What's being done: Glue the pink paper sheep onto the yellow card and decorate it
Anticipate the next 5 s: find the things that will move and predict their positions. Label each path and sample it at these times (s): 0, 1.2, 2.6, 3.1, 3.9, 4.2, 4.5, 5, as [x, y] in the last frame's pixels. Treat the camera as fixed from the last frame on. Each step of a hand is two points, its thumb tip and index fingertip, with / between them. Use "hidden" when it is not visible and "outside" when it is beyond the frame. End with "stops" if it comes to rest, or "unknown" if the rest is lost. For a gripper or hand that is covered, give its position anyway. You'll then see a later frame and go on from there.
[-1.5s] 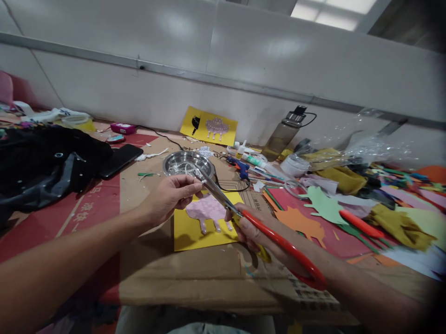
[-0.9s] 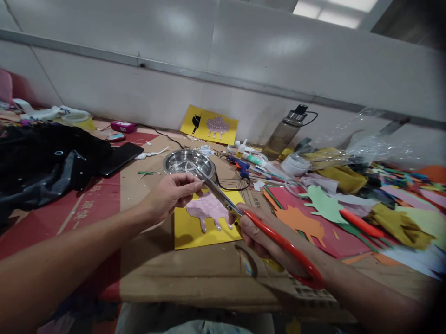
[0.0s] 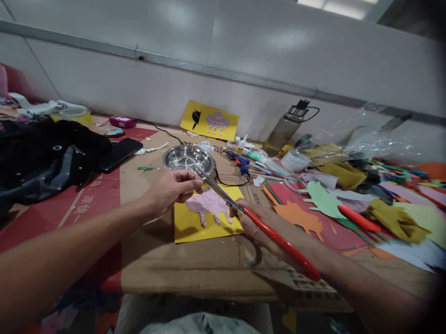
large scissors with red and yellow handles: [242, 211] [274, 208] stops
short string of pearl beads: [203, 185] [201, 189] [200, 188] [200, 187] [200, 186] [196, 182] [194, 180] [194, 179]
left hand: [206, 183]/[199, 187] [204, 189]/[200, 193] [202, 187]/[199, 191] [202, 187]/[199, 191] [202, 186]/[198, 190] [199, 181]/[195, 184] [197, 176]/[194, 180] [198, 177]/[195, 180]
right hand: [234, 220]/[234, 227] [270, 216]/[265, 199] [248, 189]/[247, 193] [248, 190]/[246, 193] [247, 190]/[245, 193] [219, 201]/[217, 201] [213, 195]/[213, 197] [211, 194]/[213, 194]

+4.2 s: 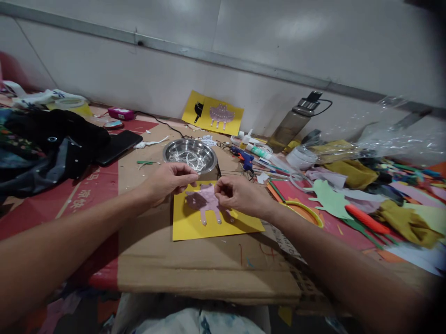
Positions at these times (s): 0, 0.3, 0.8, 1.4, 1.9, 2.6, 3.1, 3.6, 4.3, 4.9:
right hand: [220, 198]/[218, 198] [214, 191]/[214, 194] [212, 190]/[214, 191] [211, 192]/[208, 194] [205, 192]/[201, 193] [203, 192]/[199, 194] [204, 192]/[200, 193] [206, 192]/[200, 193] [205, 192]/[202, 193] [205, 190]/[203, 192]

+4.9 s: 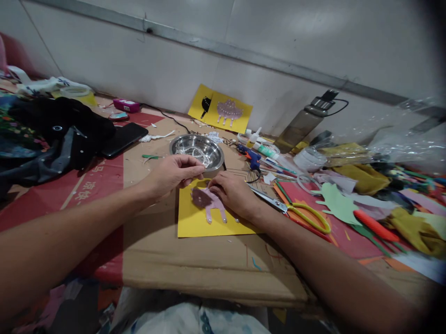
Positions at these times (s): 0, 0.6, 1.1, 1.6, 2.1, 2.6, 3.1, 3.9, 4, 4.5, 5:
large scissors with red and yellow handles: [289, 210] [289, 210] [289, 210] [287, 210] [302, 205] [246, 191] [240, 192] [239, 194] [239, 194] [241, 196] [244, 198]
short string of pearl beads: [203, 172] [203, 173] [206, 176] [206, 178] [207, 178] [207, 175] [204, 178] [204, 179] [204, 179] [202, 182] [203, 184]
left hand: [207, 169]/[202, 173] [207, 170]/[202, 175] [208, 174]/[207, 175] [211, 175]/[208, 175] [212, 177]/[207, 176] [211, 172]/[208, 173] [213, 177]/[209, 177] [211, 179]/[211, 181] [210, 180]/[211, 181] [204, 187]/[208, 185] [207, 196]/[208, 192]
right hand: [210, 187]/[209, 190] [209, 192]/[206, 192] [278, 191]/[269, 189] [297, 222]/[287, 203] [301, 211]/[290, 185] [238, 199]/[233, 180] [228, 201]/[227, 181] [228, 201]/[225, 184] [228, 202]/[225, 186] [230, 206]/[229, 188] [234, 210]/[234, 191]

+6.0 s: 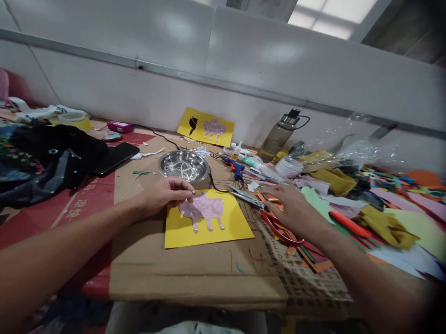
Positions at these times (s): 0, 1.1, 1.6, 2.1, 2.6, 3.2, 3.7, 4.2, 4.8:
short string of pearl beads: [192, 196] [191, 193] [191, 193] [192, 193] [188, 187] stops
left hand: [195, 195]/[192, 195] [193, 192]/[191, 192] [193, 192]/[190, 192] [193, 191]/[191, 192] [191, 184]/[189, 184] stops
right hand: [263, 201]/[257, 195] [246, 195]/[245, 199] [248, 195]/[247, 197] [222, 202]/[222, 203] [204, 201]/[203, 202] [201, 199]/[200, 203] [203, 200]/[202, 206] stops

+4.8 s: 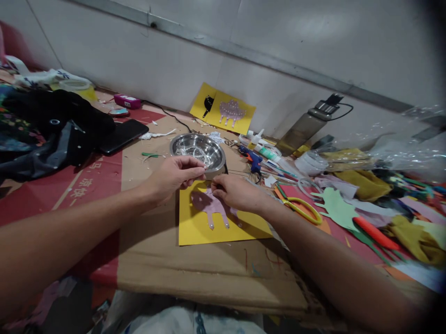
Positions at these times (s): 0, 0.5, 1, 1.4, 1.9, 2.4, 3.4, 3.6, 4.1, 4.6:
short string of pearl beads: [204, 173] [204, 172] [204, 172] [204, 172] [204, 172] [204, 172] [207, 177] [212, 178] [213, 189] [215, 188]
left hand: [207, 170]/[204, 170] [207, 170]/[205, 170] [208, 170]/[205, 169] [208, 170]/[205, 169] [208, 169]/[206, 170] [207, 170]/[205, 169] [209, 174]/[209, 174] [211, 180]/[214, 180] [216, 190]/[217, 190] [217, 190]/[217, 181]
right hand: [217, 191]/[216, 196] [216, 193]/[215, 197] [218, 193]/[215, 195] [217, 192]/[215, 194] [218, 191]/[215, 194] [213, 190]/[214, 195] [216, 189]/[213, 190] [222, 181]/[216, 177] [218, 189]/[216, 192] [220, 191]/[221, 193]

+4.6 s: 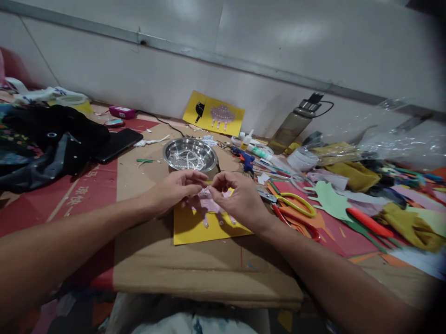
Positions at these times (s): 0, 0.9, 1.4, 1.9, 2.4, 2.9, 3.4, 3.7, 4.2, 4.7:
large scissors with red and yellow handles: [277, 200] [277, 200] [278, 200] [281, 197] [253, 197] [232, 196] stops
short string of pearl beads: [206, 187] [207, 185] [203, 179] [204, 179] [202, 173] [198, 178] [201, 181] [200, 181] stops
left hand: [207, 189]/[209, 181] [208, 188]/[203, 189] [205, 184]/[201, 183] [206, 182]/[200, 182] [204, 174]/[199, 173] [203, 175]/[199, 173] [205, 179]/[199, 178] [205, 180]/[200, 180] [205, 185]/[201, 187] [206, 185]/[202, 185]
right hand: [211, 190]/[212, 192] [207, 193]/[213, 186] [288, 213]/[279, 198] [284, 210]/[278, 186] [243, 211]/[242, 184] [224, 212]/[223, 184] [222, 213]/[220, 185] [222, 214]/[219, 185] [220, 220]/[219, 186] [221, 221]/[219, 189]

